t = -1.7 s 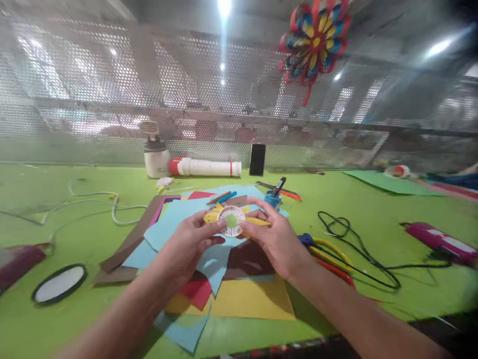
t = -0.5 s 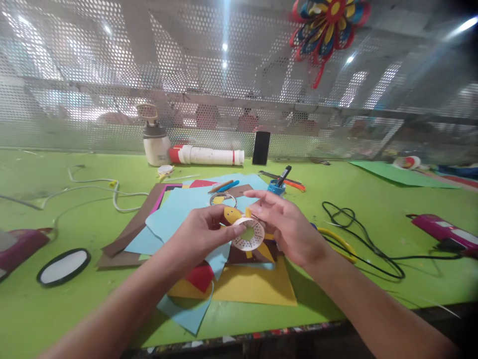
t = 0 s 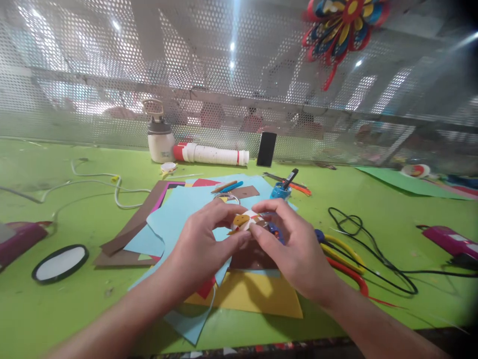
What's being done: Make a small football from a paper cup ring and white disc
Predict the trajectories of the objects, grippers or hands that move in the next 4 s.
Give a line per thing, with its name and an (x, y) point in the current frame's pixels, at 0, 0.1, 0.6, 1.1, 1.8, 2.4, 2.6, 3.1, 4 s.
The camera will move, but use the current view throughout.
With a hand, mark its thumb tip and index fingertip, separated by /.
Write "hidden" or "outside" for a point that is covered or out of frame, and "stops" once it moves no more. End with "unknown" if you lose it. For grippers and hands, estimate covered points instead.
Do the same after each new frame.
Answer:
white paper disc craft with yellow tabs: (248, 221) (249, 222) (246, 224) (244, 222) (248, 224) (245, 224) (241, 220) stops
left hand: (249, 229)/(251, 216) (250, 231)/(251, 218) (251, 230)/(252, 218) (253, 228)/(248, 219) (254, 231)/(253, 223) (248, 215)/(247, 210) (242, 208)/(246, 204) (238, 205)/(245, 204) (236, 208)/(242, 216)
right hand: (252, 223)/(253, 213) (250, 224)/(250, 212) (251, 222)/(246, 207) (252, 221)/(246, 210) (255, 224)/(246, 212) (253, 222)/(249, 198) (252, 220)/(247, 203) (263, 201)/(245, 205) (260, 205)/(253, 201)

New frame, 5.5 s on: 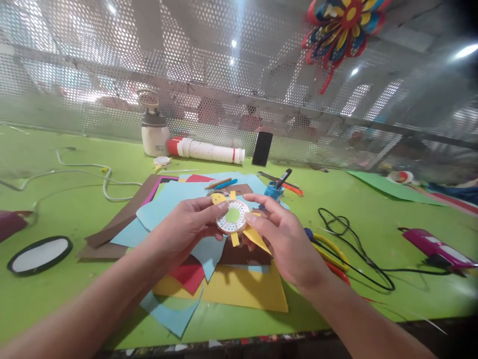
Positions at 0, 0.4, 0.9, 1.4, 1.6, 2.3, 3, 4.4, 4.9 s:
white paper disc craft with yellow tabs: (233, 215) (233, 217) (233, 217) (230, 216) (230, 216) (237, 206) (235, 209) (242, 219) (245, 224)
left hand: (234, 203)/(240, 208) (234, 204)/(241, 207) (232, 207)/(238, 212) (226, 207)/(232, 215) (228, 206)/(231, 216) (231, 210)/(236, 208) (232, 214)/(227, 208) (236, 215)/(236, 220) (238, 220)/(240, 221)
right hand: (244, 213)/(242, 199) (240, 215)/(241, 199) (240, 218)/(239, 203) (244, 204)/(236, 206) (242, 211)/(236, 206) (244, 203)/(243, 195) (252, 193)/(243, 209) unknown

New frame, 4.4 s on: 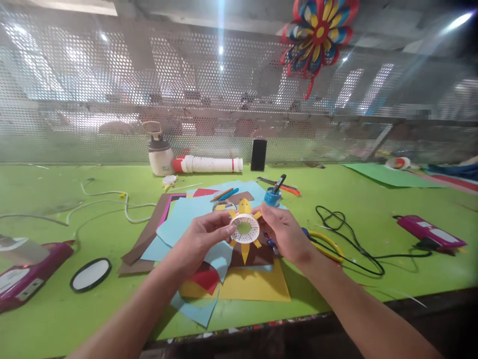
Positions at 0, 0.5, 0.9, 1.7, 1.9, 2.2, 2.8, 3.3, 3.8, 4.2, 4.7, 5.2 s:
white paper disc craft with yellow tabs: (244, 228) (246, 233) (250, 241) (246, 231) (234, 215) (226, 208) (230, 212) (233, 215) stops
left hand: (239, 226)/(240, 229) (240, 230)/(243, 229) (247, 237)/(252, 229) (240, 228)/(243, 222) (232, 214)/(235, 210) (225, 207)/(227, 204) (229, 210)/(232, 206) (229, 212)/(233, 207) stops

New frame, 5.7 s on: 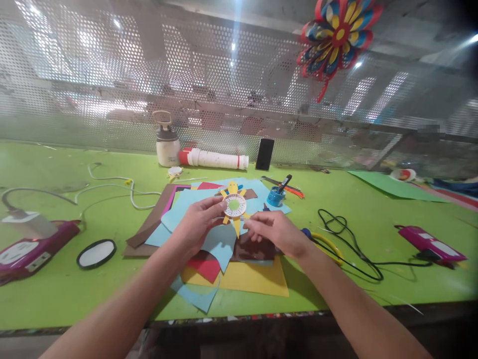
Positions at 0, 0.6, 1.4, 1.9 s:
white paper disc craft with yellow tabs: (234, 205) (230, 205) (223, 198) (218, 193)
left hand: (231, 202)/(232, 201) (228, 203)/(228, 202) (213, 192)/(216, 193) (209, 191)/(211, 191)
right hand: (243, 224)/(245, 233) (250, 204)/(248, 213) (244, 216)/(247, 226) (239, 226)/(243, 235)

